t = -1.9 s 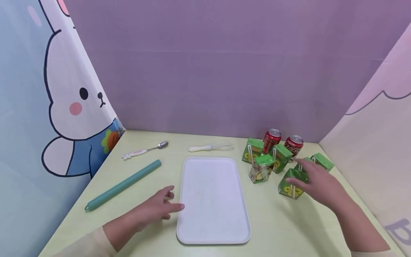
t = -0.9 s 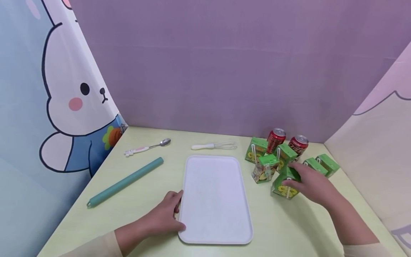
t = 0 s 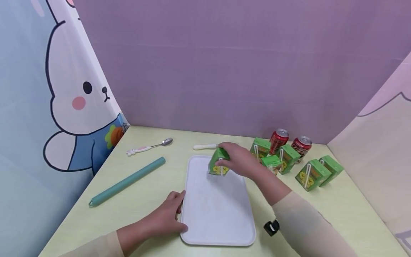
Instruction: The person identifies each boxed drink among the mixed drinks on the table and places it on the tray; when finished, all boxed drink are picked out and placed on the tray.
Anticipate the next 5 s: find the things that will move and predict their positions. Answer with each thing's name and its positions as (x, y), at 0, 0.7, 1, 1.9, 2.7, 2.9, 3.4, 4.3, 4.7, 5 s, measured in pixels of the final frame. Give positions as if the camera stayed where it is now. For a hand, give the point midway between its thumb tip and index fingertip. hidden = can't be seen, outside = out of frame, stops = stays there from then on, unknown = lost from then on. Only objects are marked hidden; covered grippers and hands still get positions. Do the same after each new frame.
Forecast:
green juice box with yellow fruit print: (220, 162) (201, 160) stops
green juice box with mixed fruit print: (272, 165) (272, 165) (272, 165) (272, 165) (266, 172) (266, 172) (257, 164) (227, 164) (228, 165) (231, 166)
right hand: (215, 157) (193, 154) (192, 153) (241, 151) (261, 165) (261, 164) (252, 155) (221, 156) (220, 156) (231, 143)

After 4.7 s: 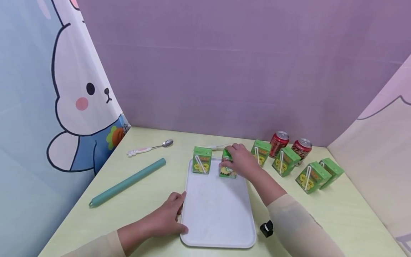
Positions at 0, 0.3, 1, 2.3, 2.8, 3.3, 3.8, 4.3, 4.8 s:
green juice box with mixed fruit print: (229, 164) (238, 164) stops
green juice box with yellow fruit print: (261, 151) (261, 151) (258, 154) (251, 141) (220, 158) (201, 178) (200, 181) stops
right hand: (221, 157) (232, 144) (254, 146) (246, 133) (213, 151) (194, 171) (191, 175) (205, 160) (261, 141)

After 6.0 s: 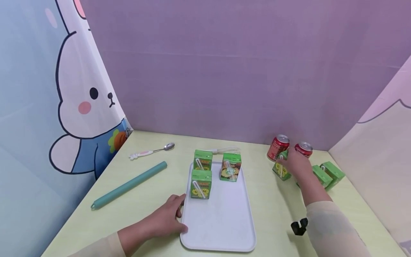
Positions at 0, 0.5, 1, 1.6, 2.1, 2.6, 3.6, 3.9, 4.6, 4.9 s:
green juice box with yellow fruit print: (283, 166) (276, 165) (263, 169) (232, 187) (228, 188) (230, 188) stops
green juice box with yellow fruit print: (322, 176) (322, 176) (322, 176) (322, 176) (322, 176) (322, 176) (322, 176) (311, 187) (302, 184) (292, 179)
right hand: (281, 157) (273, 156) (255, 160) (226, 180) (221, 182) (223, 176) (308, 166) (308, 170) (299, 171) (287, 172)

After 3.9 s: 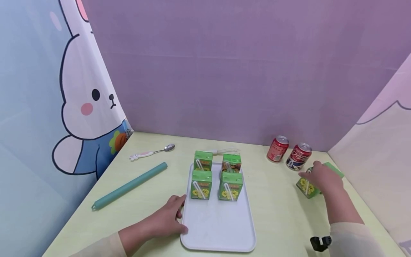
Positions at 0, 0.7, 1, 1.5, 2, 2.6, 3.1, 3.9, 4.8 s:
green juice box with yellow fruit print: (308, 183) (301, 182) (291, 177) (270, 187) (242, 203) (210, 209) (201, 211) stops
right hand: (307, 171) (298, 171) (287, 172) (264, 183) (235, 200) (202, 208) (190, 206) (202, 187) (311, 147)

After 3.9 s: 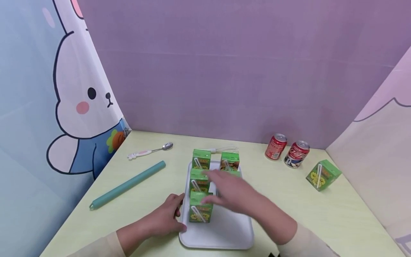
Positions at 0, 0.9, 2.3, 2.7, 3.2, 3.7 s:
green juice box with yellow fruit print: (323, 176) (323, 176) (316, 174) (305, 165) (278, 170) (249, 193)
right hand: (200, 186) (309, 145) (319, 165) (303, 157) (275, 164) (244, 191)

